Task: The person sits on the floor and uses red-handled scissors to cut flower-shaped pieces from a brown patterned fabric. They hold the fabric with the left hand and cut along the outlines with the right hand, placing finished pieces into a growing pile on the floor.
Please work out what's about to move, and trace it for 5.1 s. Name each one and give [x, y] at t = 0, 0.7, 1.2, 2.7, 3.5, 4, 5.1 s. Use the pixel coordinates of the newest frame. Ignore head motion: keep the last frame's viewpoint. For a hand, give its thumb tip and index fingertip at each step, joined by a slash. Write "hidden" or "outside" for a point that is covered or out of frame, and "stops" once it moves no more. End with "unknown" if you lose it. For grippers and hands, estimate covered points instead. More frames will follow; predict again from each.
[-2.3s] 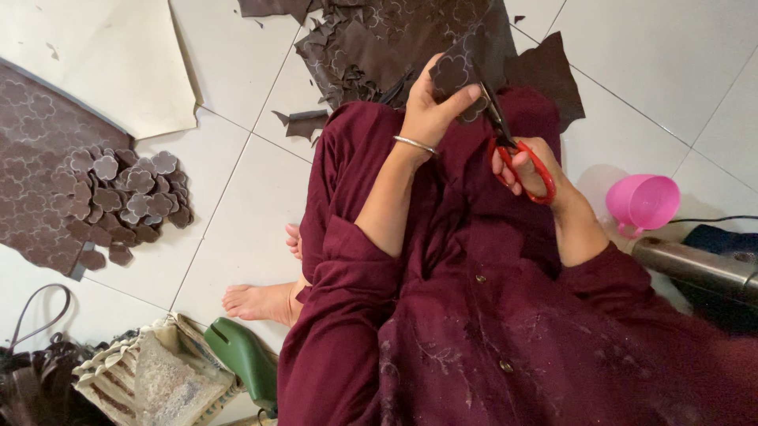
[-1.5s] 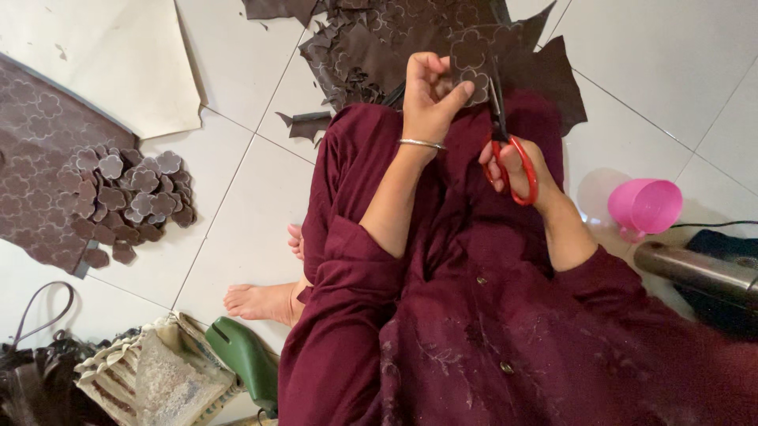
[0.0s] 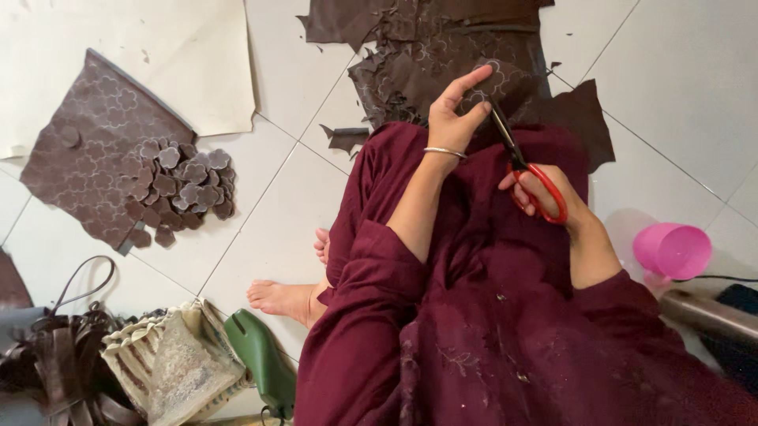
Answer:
red-handled scissors: [519, 163] [521, 166] [521, 164] [520, 149] [533, 190] [512, 181] [514, 181]
brown fabric piece with flower outlines: [500, 80] [506, 91] [515, 86] [520, 89] [457, 98] [447, 102] [446, 104]
left hand: [490, 106]/[487, 68] [490, 111]/[494, 71] [502, 110]/[497, 65] [509, 116]/[499, 59] [451, 111]/[422, 77] [433, 113]/[425, 87] [434, 112]/[431, 92]
right hand: [521, 172]/[507, 187] [529, 179]/[509, 193] [521, 179]/[503, 184] [529, 156]/[493, 169] [561, 190]/[510, 217] [527, 179]/[503, 212] [521, 186]/[501, 208]

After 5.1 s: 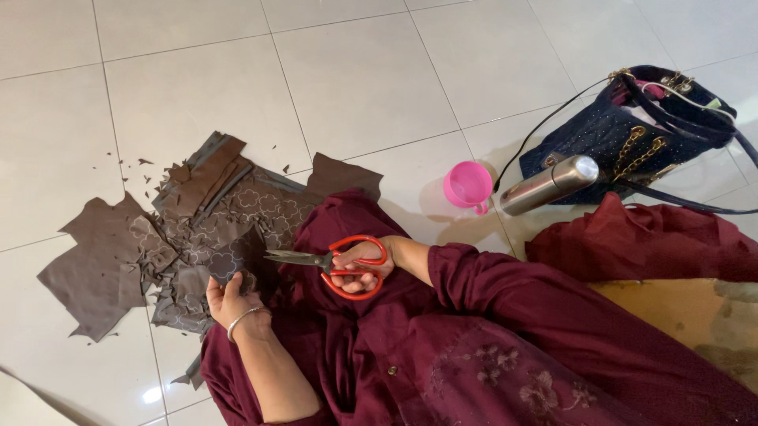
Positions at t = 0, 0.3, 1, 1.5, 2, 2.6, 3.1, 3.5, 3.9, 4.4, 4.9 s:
red-handled scissors: [328, 262] [328, 262] [340, 208] [326, 176] [304, 152] [301, 169] [309, 248] [297, 242] stops
brown fabric piece with flower outlines: [240, 260] [241, 260] [274, 238] [262, 219] [267, 223] [253, 212] [234, 219] [238, 216] [236, 216] stops
left hand: [239, 274]/[221, 266] [237, 274]/[222, 266] [251, 249]/[247, 250] [238, 265]/[228, 238] [206, 280]/[246, 238] [261, 236]/[264, 232] [237, 241]/[245, 241] [247, 237]/[253, 237] [245, 239]/[252, 237] [239, 241]/[253, 248] [240, 240]/[254, 248]
right hand: [335, 260]/[344, 284] [337, 261]/[344, 284] [321, 239]/[315, 236] [309, 208]/[315, 192] [302, 193]/[301, 176] [298, 195]/[298, 185] [321, 266]/[318, 268] [307, 256]/[302, 260] [307, 254]/[306, 261] [315, 259]/[313, 260] [316, 258]/[313, 261]

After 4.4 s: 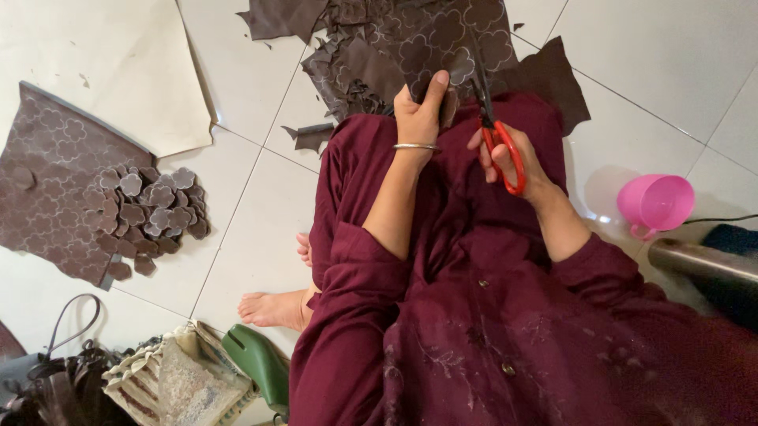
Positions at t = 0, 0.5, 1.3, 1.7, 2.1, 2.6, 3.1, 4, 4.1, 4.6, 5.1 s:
red-handled scissors: [488, 122] [489, 124] [492, 117] [492, 116] [494, 115] [498, 114] [483, 127] [475, 123] [475, 123] [473, 124] [472, 130]
brown fabric piece with flower outlines: [454, 45] [455, 48] [462, 50] [463, 49] [467, 48] [471, 51] [450, 76] [438, 68] [438, 67] [438, 69] [441, 76]
left hand: [443, 74]/[445, 91] [444, 74]/[445, 91] [454, 78]/[452, 100] [454, 78]/[453, 103] [455, 80]/[453, 102] [458, 85]/[455, 105] [442, 94]/[437, 109] [434, 93]/[431, 101] [434, 93]/[431, 102] [434, 93]/[431, 101] [436, 92]/[430, 107]
right hand: [506, 153]/[476, 148] [506, 153]/[475, 148] [511, 152]/[475, 139] [506, 147]/[475, 139] [508, 144]/[478, 139] [519, 145]/[479, 136] [499, 146]/[462, 147] [479, 138]/[454, 146] [479, 138]/[454, 145] [473, 137]/[454, 146] [467, 143]/[452, 143]

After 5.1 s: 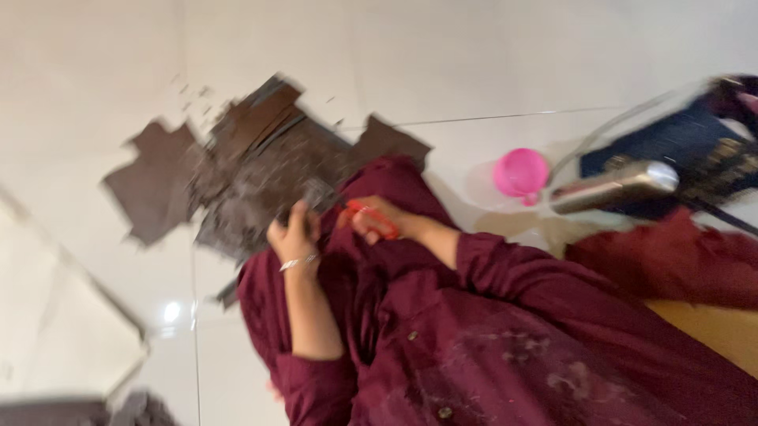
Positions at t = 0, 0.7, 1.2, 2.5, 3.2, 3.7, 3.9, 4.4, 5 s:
red-handled scissors: [351, 208] [350, 196] [351, 196] [350, 189] [349, 189] [348, 189] [346, 189] [346, 184] [348, 176]
brown fabric piece with flower outlines: [296, 189] [301, 169] [303, 165] [306, 166] [305, 167] [305, 167] [304, 168] [304, 173] [291, 173]
left hand: [300, 202]/[303, 215] [309, 191]/[314, 204] [312, 189]/[318, 205] [313, 191]/[317, 204] [313, 191]/[317, 205] [314, 190]/[317, 203] [313, 192]/[317, 205] [314, 192]/[317, 205] [304, 194]/[302, 192]
right hand: [352, 220]/[344, 225] [369, 209]/[353, 217] [366, 212]/[353, 214] [368, 202]/[354, 209] [364, 202]/[354, 209] [362, 201]/[355, 210] [363, 197]/[352, 210] [362, 189]/[358, 210] [365, 185]/[350, 202]

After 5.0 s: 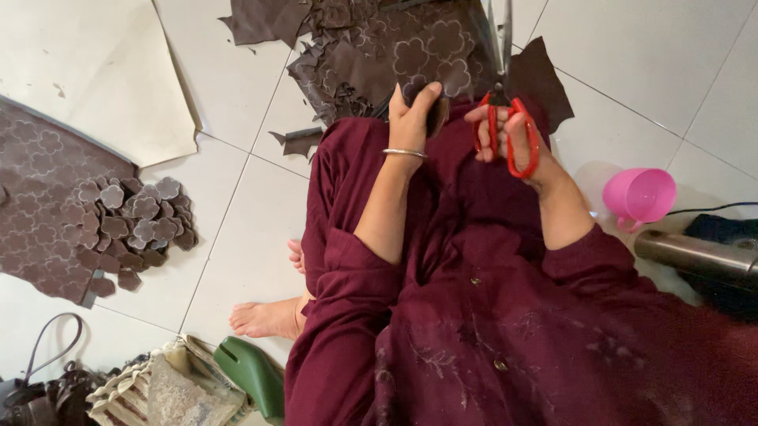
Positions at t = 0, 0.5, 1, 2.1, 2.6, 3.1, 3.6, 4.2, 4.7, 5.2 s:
red-handled scissors: [499, 97] [476, 140] [482, 131] [478, 128] [475, 124] [470, 136] [469, 134] [479, 130] stops
brown fabric piece with flower outlines: [435, 57] [430, 58] [470, 61] [460, 64] [455, 66] [445, 75] [441, 73] [458, 73] stops
left hand: [433, 87]/[431, 85] [432, 88]/[424, 67] [456, 92]/[438, 67] [449, 86]/[442, 81] [450, 86]/[442, 79] [442, 96]/[434, 70] [440, 95]/[431, 70] [454, 93]/[445, 77] [457, 92]/[445, 75] [450, 93]/[447, 75]
right hand: [519, 118]/[473, 125] [484, 169]/[462, 159] [499, 161]/[460, 147] [491, 153]/[453, 145] [483, 148]/[451, 140] [475, 157]/[453, 148] [474, 159]/[451, 148] [499, 153]/[453, 149] [503, 155]/[455, 150] [497, 153]/[458, 144]

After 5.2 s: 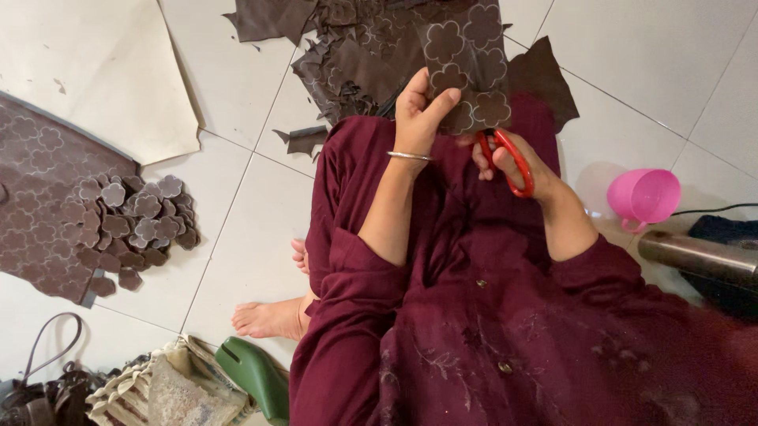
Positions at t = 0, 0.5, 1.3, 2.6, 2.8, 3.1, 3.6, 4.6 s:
red-handled scissors: [488, 128] [501, 123] [492, 132] [506, 137] [504, 138] [503, 137] [507, 140] [507, 144]
brown fabric piece with flower outlines: [467, 69] [424, 48] [434, 49] [437, 59] [438, 60] [437, 58] [429, 58] [457, 70]
left hand: [457, 93]/[454, 74] [431, 76]/[412, 53] [458, 88]/[426, 52] [460, 97]/[438, 64] [459, 97]/[441, 69] [457, 98]/[441, 71] [452, 95]/[437, 72] [470, 112]/[457, 79]
right hand: [504, 155]/[464, 145] [507, 158]/[477, 139] [499, 169]/[475, 149] [534, 159]/[502, 166] [535, 158]/[492, 167] [529, 158]/[490, 164] [533, 162]/[501, 170] [539, 164]/[501, 176]

